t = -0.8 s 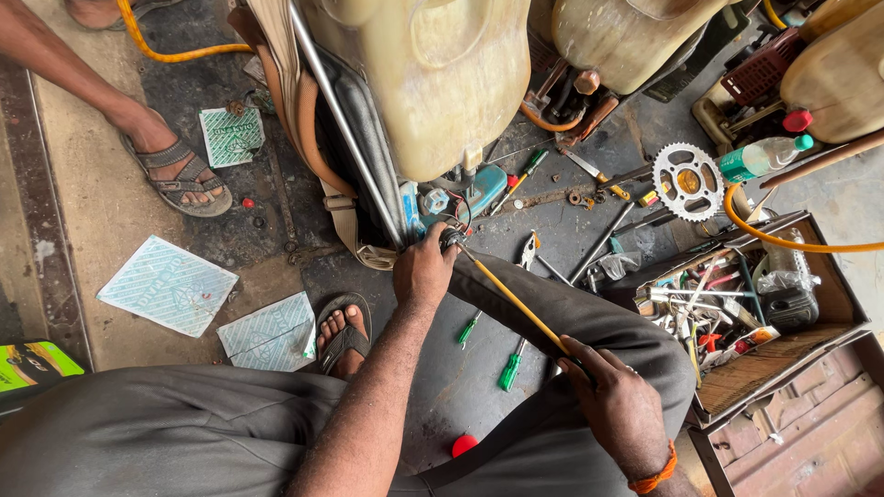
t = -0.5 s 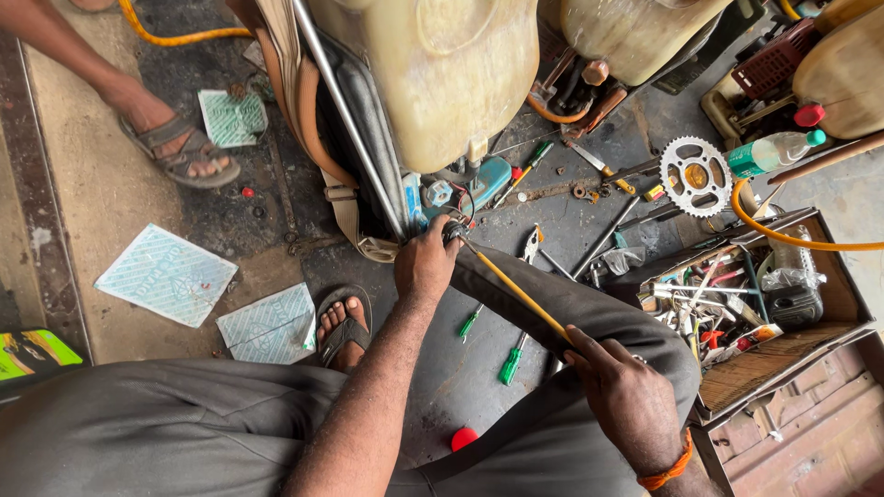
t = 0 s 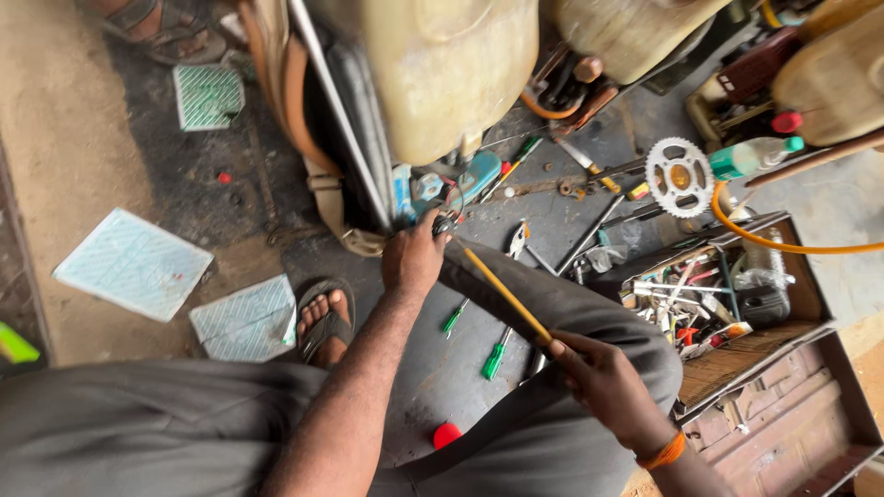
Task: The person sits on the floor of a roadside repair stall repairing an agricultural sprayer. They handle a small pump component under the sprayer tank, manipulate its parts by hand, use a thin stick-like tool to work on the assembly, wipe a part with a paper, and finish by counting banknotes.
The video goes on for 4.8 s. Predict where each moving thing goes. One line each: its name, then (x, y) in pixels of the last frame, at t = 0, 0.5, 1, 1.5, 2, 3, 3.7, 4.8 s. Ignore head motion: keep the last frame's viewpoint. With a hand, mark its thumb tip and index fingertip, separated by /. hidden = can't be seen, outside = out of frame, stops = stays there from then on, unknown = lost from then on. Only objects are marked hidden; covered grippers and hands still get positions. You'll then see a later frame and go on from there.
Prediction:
long yellow screwdriver: (512, 301) (512, 297) (511, 295) (506, 296) (688, 324) hidden hidden hidden
left hand: (449, 235)/(436, 211) (449, 236)/(437, 215) (447, 236)/(437, 211) (431, 235)/(419, 223) (421, 213)/(426, 238) (416, 219)/(421, 239) (418, 232)/(442, 248) (227, 133)/(244, 109)
right hand: (557, 352)/(547, 335) (557, 354)/(561, 331) (554, 357)/(560, 337) (557, 340)/(532, 345) (694, 397)/(686, 380) (403, 259)/(404, 235) (426, 271)/(437, 233) unknown

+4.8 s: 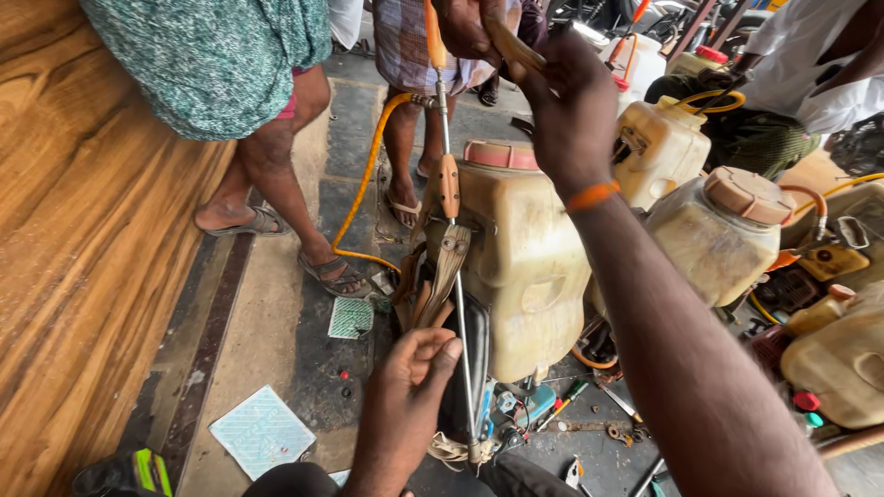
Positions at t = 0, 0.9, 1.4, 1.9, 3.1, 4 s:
bunch of banknotes: (515, 48) (493, 441) (496, 475) (490, 475) (521, 478) outside
left hand: (455, 344)/(448, 335) (474, 418)/(480, 428) (482, 425)/(487, 432) (477, 415)/(481, 420) (518, 471)/(509, 459) outside
right hand: (514, 70)/(530, 66) (525, 442)/(519, 444) (520, 442)/(512, 442) (525, 445)/(515, 443) (528, 476)/(514, 450) outside

